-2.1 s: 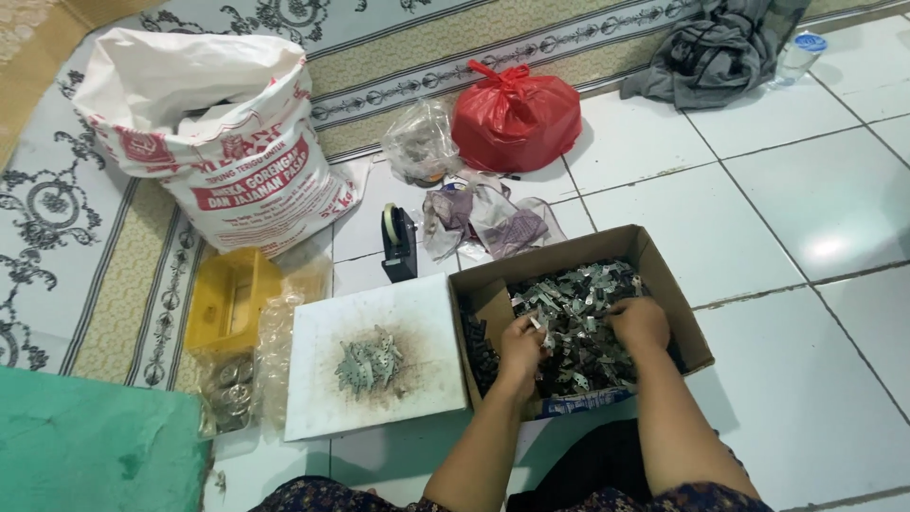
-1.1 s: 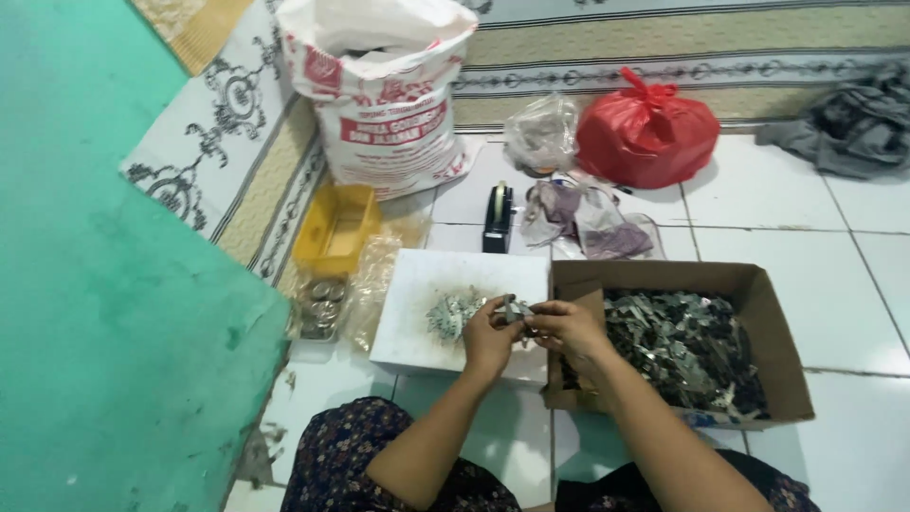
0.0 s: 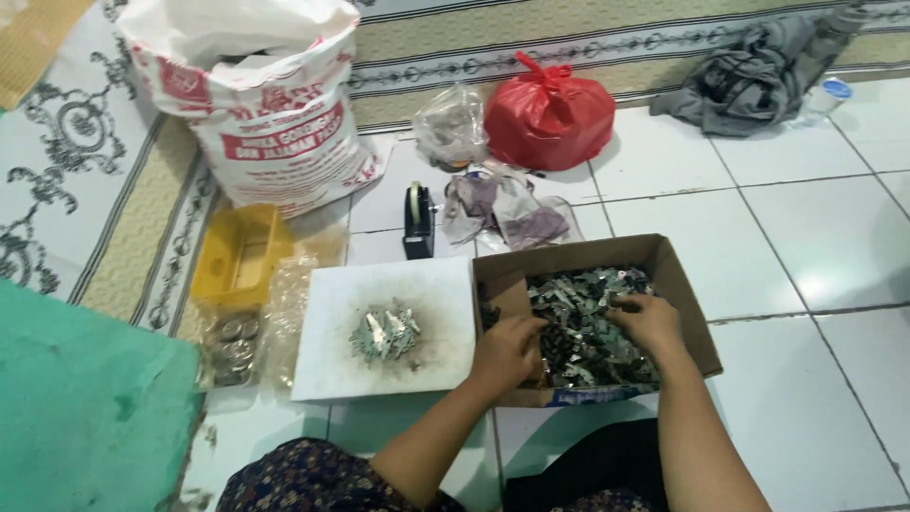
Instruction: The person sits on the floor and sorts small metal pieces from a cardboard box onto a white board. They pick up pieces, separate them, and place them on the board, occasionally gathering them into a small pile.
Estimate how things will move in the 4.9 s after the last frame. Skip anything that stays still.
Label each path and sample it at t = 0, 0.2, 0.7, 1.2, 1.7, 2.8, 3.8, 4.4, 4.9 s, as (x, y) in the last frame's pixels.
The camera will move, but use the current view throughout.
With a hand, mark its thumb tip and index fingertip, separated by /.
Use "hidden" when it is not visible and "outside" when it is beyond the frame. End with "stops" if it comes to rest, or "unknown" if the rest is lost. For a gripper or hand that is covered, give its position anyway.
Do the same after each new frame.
bunch of small metal pieces: hidden hidden hidden hidden hidden (602, 302) (597, 304) (581, 303) (537, 294)
left hand: (533, 346)/(547, 324) (579, 348)/(588, 332) (586, 348)/(584, 338) (585, 302)/(590, 286) (590, 307)/(588, 304) (584, 306)/(581, 302) (590, 307)/(585, 301) (585, 308)/(570, 296) (544, 300)/(531, 289)
right hand: (608, 314)/(616, 303) (640, 345)/(652, 340) (609, 347)/(613, 337) (611, 309)/(641, 288) (609, 307)/(613, 302) (621, 294)/(630, 282) (611, 289)/(614, 285) (587, 305)/(591, 293) (598, 296)/(594, 281)

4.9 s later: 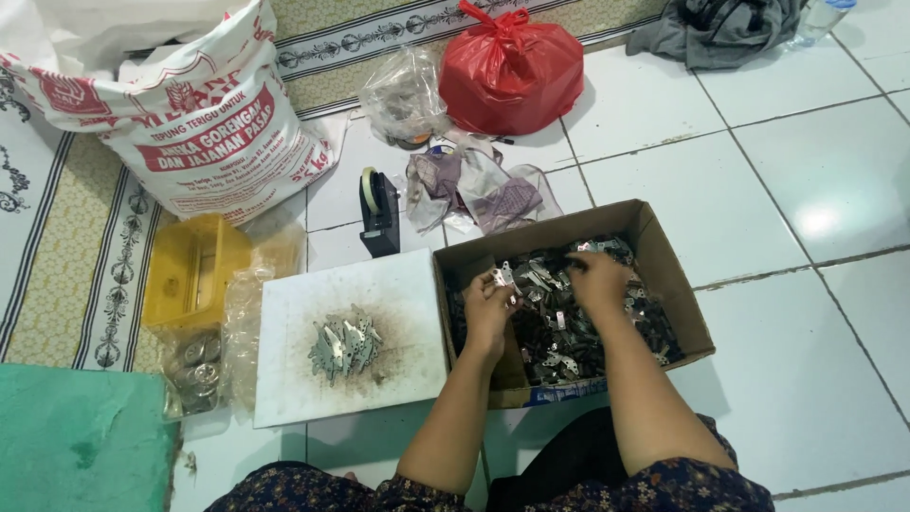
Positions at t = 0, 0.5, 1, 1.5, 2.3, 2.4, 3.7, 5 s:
bunch of small metal pieces: (505, 279) (493, 284) (498, 306) (392, 344) (318, 352) (319, 349) hidden hidden
left hand: (512, 286)/(499, 274) (500, 292)/(489, 276) (510, 312)/(497, 296) (399, 360)/(386, 339) (288, 362)/(280, 340) (291, 361)/(285, 340) (531, 310)/(532, 297) (553, 270)/(542, 264)
right hand: (574, 271)/(570, 255) (550, 288)/(548, 281) (559, 274)/(568, 266) (414, 353)/(422, 333) (340, 360)/(350, 338) (344, 361)/(351, 341) (557, 291)/(552, 278) (574, 257)/(579, 257)

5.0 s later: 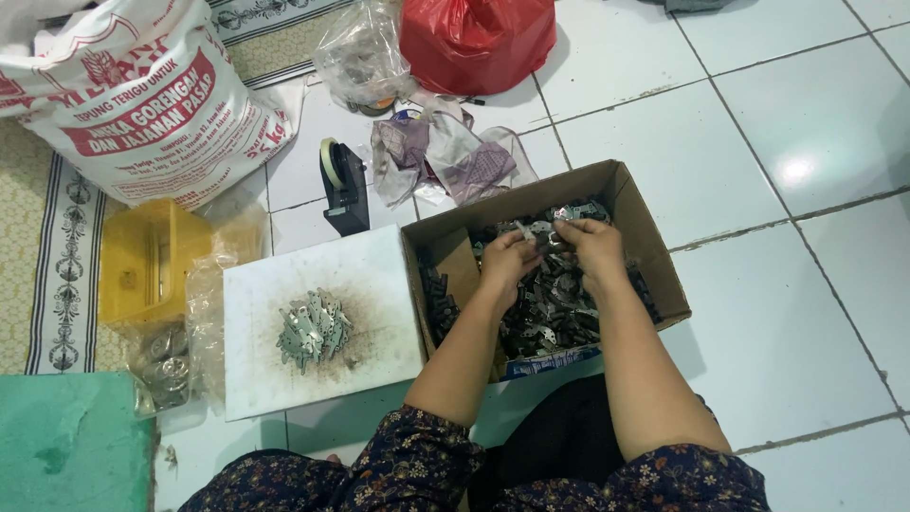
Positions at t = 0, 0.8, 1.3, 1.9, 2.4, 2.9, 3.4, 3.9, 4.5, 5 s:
bunch of small metal pieces: (532, 236) (492, 251) (489, 250) (492, 252) (509, 243) (530, 253) (515, 257) (508, 267) (383, 320) (306, 318)
left hand: (535, 239)/(524, 233) (495, 253)/(487, 243) (494, 255)/(483, 239) (495, 257)/(484, 242) (508, 244)/(497, 231) (531, 250)/(519, 242) (525, 260)/(512, 249) (517, 276)/(498, 254) (393, 333)/(383, 312) (283, 319)/(284, 304)
right hand: (556, 225)/(562, 224) (540, 259)/(538, 253) (548, 264)/(554, 244) (528, 273)/(527, 259) (530, 244)/(528, 242) (583, 218)/(592, 205) (583, 241)/(586, 220) (542, 259)/(551, 231) (390, 324)/(392, 295) (310, 325)/(310, 297)

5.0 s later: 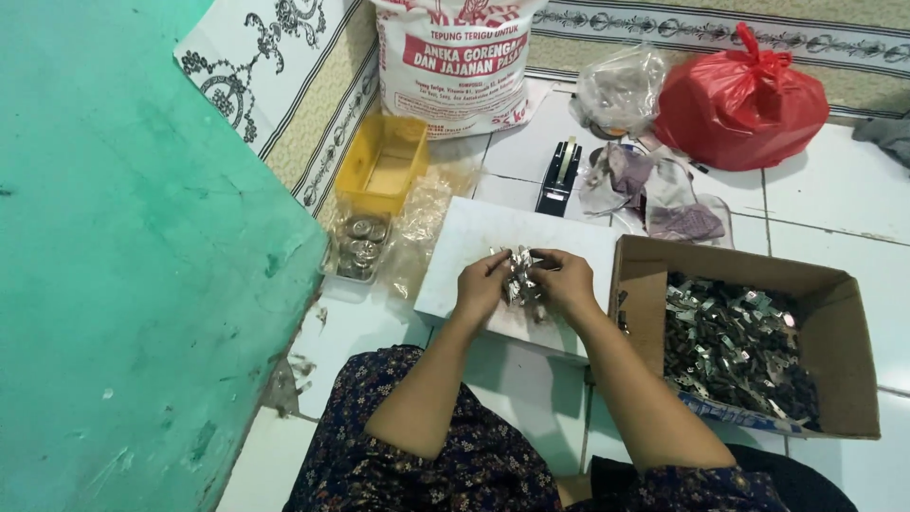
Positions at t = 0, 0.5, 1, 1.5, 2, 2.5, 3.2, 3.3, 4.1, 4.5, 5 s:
bunch of small metal pieces: hidden hidden hidden hidden hidden (746, 351) (736, 339) (745, 340) (749, 341) (721, 325) (653, 306)
left hand: (507, 261)/(507, 250) (521, 260)/(521, 248) (718, 330)/(727, 318) (740, 376)/(746, 372) (740, 367)/(742, 361) (746, 351)/(730, 344) (734, 346)/(725, 330) (742, 346)/(730, 330) (749, 343)/(740, 325) (723, 333)/(706, 315) (659, 305)/(635, 290)
right hand: (524, 277)/(531, 255) (546, 288)/(548, 272) (777, 348)/(775, 334) (782, 394)/(783, 401) (783, 374)/(782, 371) (791, 359)/(798, 353) (764, 368)/(770, 366) (775, 354)/(780, 352) (765, 367)/(780, 375) (782, 372)/(790, 366) (661, 320)/(668, 303)

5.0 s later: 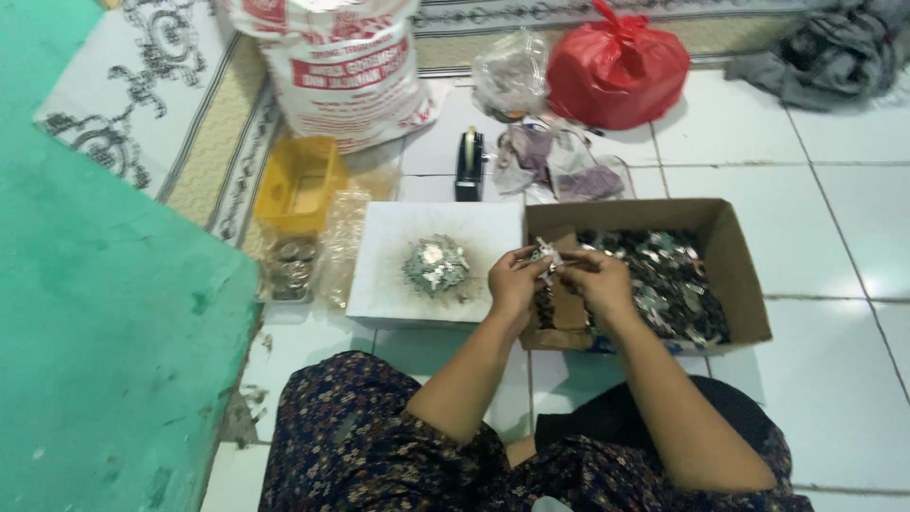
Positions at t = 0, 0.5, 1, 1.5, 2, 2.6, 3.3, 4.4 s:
bunch of small metal pieces: (547, 259) (424, 259) (424, 259) hidden hidden hidden hidden hidden
left hand: (552, 258)/(535, 249) (420, 255)/(414, 249) (404, 249)/(403, 236) (601, 262)/(603, 251) (662, 291)/(657, 281) (655, 302)/(652, 285) (664, 282)/(644, 272) (653, 273)/(641, 266)
right hand: (559, 270)/(564, 254) (429, 262)/(436, 255) (456, 266)/(455, 256) (637, 263)/(638, 249) (695, 291)/(692, 289) (679, 285)/(675, 278) (665, 277)/(667, 262) (664, 268)/(673, 245)

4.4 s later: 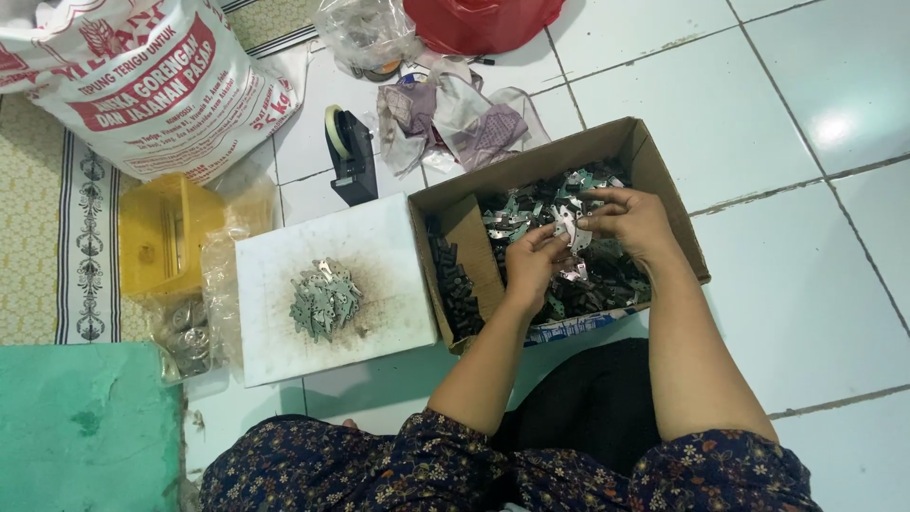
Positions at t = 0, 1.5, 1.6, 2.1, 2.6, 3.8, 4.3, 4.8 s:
bunch of small metal pieces: (570, 230) (292, 305) (282, 307) (286, 296) hidden hidden hidden hidden
bunch of small metal pieces: hidden hidden hidden hidden hidden (549, 240) (541, 234) (529, 237)
left hand: (569, 234)/(559, 224) (286, 305)/(293, 295) (272, 314)/(273, 303) (312, 302)/(312, 282) (518, 248)/(525, 236) (542, 241)/(541, 231) (547, 244)/(535, 232) (533, 240)/(521, 231)
right hand: (579, 227)/(585, 194) (308, 299)/(301, 271) (309, 292)/(302, 266) (370, 279)/(361, 259) (604, 228)/(609, 212) (561, 231)/(567, 202) (549, 239)/(551, 216) (561, 224)/(568, 211)

